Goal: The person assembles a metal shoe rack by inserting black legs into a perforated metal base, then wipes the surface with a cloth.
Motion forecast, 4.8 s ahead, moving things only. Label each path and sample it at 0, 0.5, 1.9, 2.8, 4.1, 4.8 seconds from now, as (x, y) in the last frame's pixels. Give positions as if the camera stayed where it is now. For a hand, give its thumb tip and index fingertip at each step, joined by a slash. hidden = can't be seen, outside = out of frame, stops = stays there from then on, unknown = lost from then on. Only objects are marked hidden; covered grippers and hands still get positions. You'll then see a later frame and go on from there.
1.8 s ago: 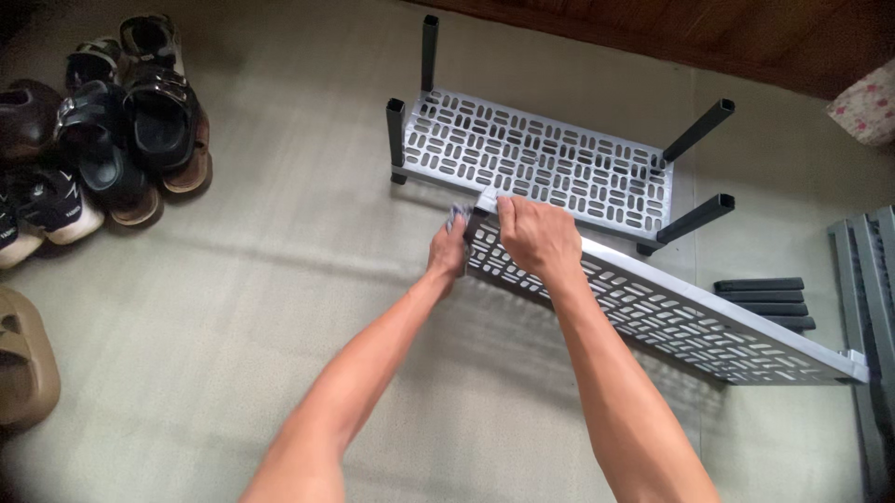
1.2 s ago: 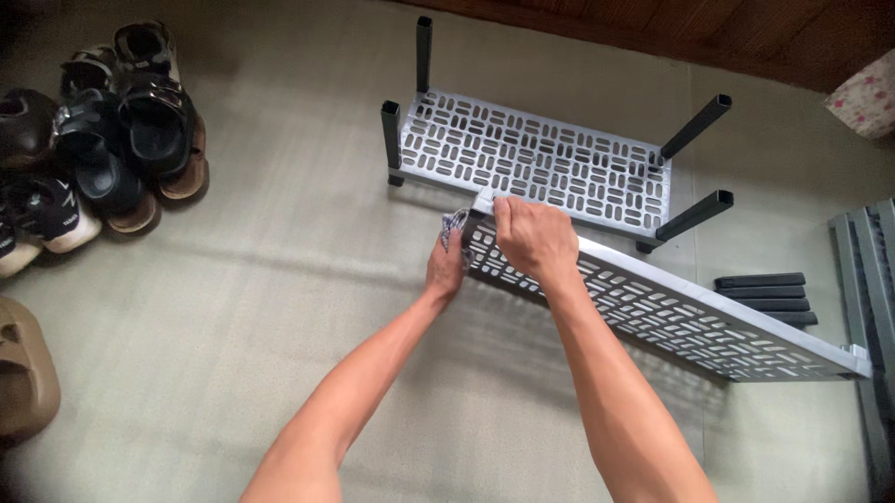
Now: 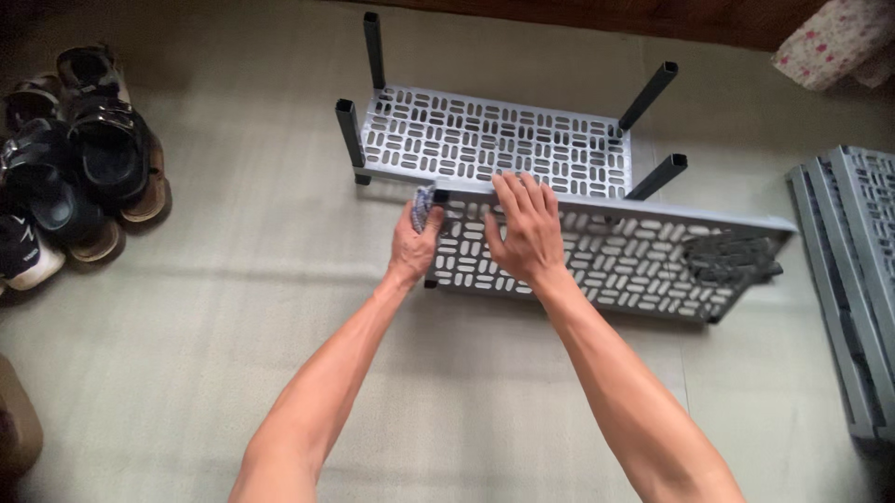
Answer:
gray perforated shelf panel: (594, 254) (560, 250) (513, 250) (460, 229) (454, 222) (449, 219)
blue and white checked cloth: (422, 207) (398, 213) (360, 201) (453, 207) (618, 223) (609, 224)
left hand: (441, 209)/(436, 211) (417, 206)/(409, 215) (355, 214)/(355, 183) (460, 223)/(468, 189) (603, 248)/(647, 217) (607, 236)/(637, 212)
right hand: (489, 218)/(499, 177) (504, 323)/(511, 267) (510, 251)/(517, 244) (606, 240)/(644, 218) (604, 247)/(608, 226) (600, 246)/(607, 227)

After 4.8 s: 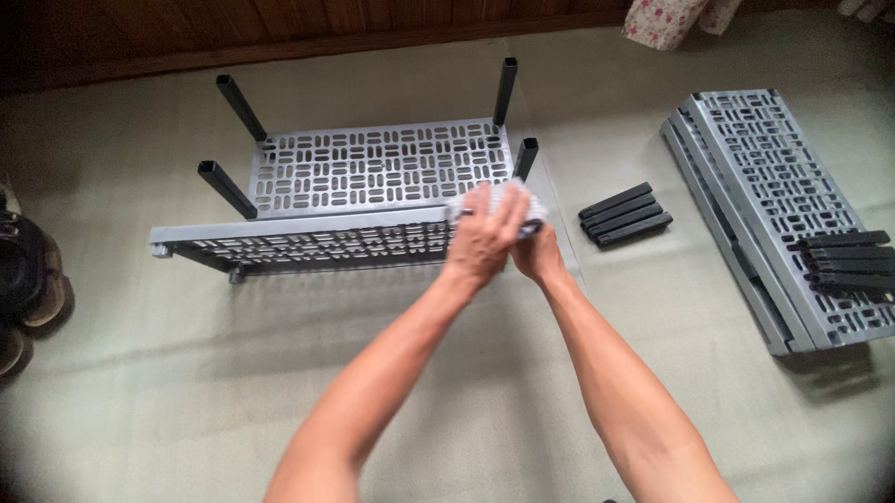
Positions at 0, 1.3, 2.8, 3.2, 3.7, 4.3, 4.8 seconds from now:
gray perforated shelf panel: (352, 238) (349, 239) (382, 239) (383, 237) (395, 239) stops
blue and white checked cloth: (501, 208) (417, 210) (265, 224) (332, 218) (319, 224) (305, 229) (240, 237)
left hand: (502, 219)/(521, 190) (426, 223)/(434, 190) (270, 244)/(279, 202) (349, 239)/(355, 195) (323, 241)/(340, 208) (316, 246)/(324, 211) (253, 248)/(260, 215)
right hand: (507, 230)/(508, 211) (483, 226)/(476, 186) (441, 218)/(439, 202) (439, 220)/(439, 204) (457, 215)/(455, 204) (388, 243)/(388, 212) (391, 240)/(394, 216)

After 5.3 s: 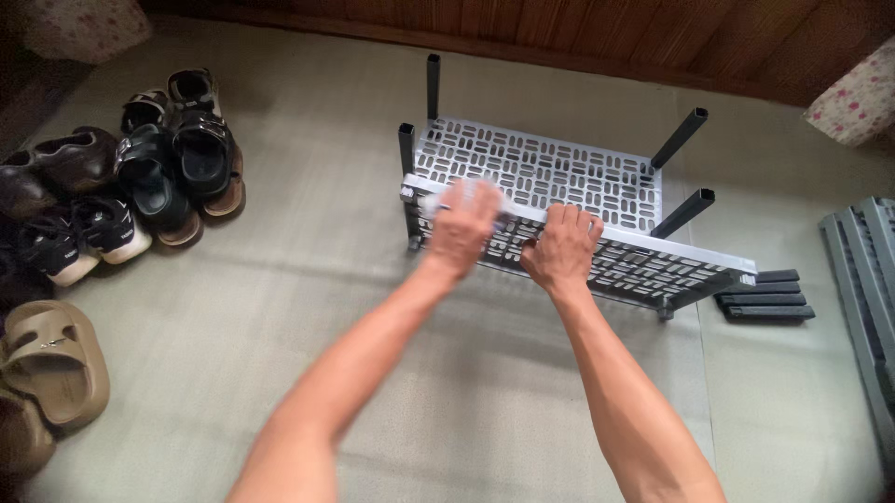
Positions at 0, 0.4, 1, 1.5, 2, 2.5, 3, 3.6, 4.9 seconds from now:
gray perforated shelf panel: (562, 246) (558, 247) (576, 263) (567, 284) (565, 299) stops
blue and white checked cloth: (464, 201) (462, 201) (410, 191) (417, 209) (419, 221) (469, 247) (554, 257) (539, 262) (468, 239)
left hand: (476, 215)/(489, 188) (469, 219)/(491, 192) (402, 204)/(413, 169) (409, 223)/(418, 204) (426, 222)/(423, 213) (456, 232)/(461, 233) (442, 277)/(425, 262) (427, 289)/(431, 265) (436, 283)/(442, 262)
right hand: (538, 244)/(552, 218) (540, 242)/(550, 215) (537, 218)/(564, 217) (538, 230)/(559, 229) (549, 242)/(551, 239) (523, 234)/(520, 240) (558, 270)/(561, 246) (527, 282)/(546, 250) (461, 262)/(461, 232)

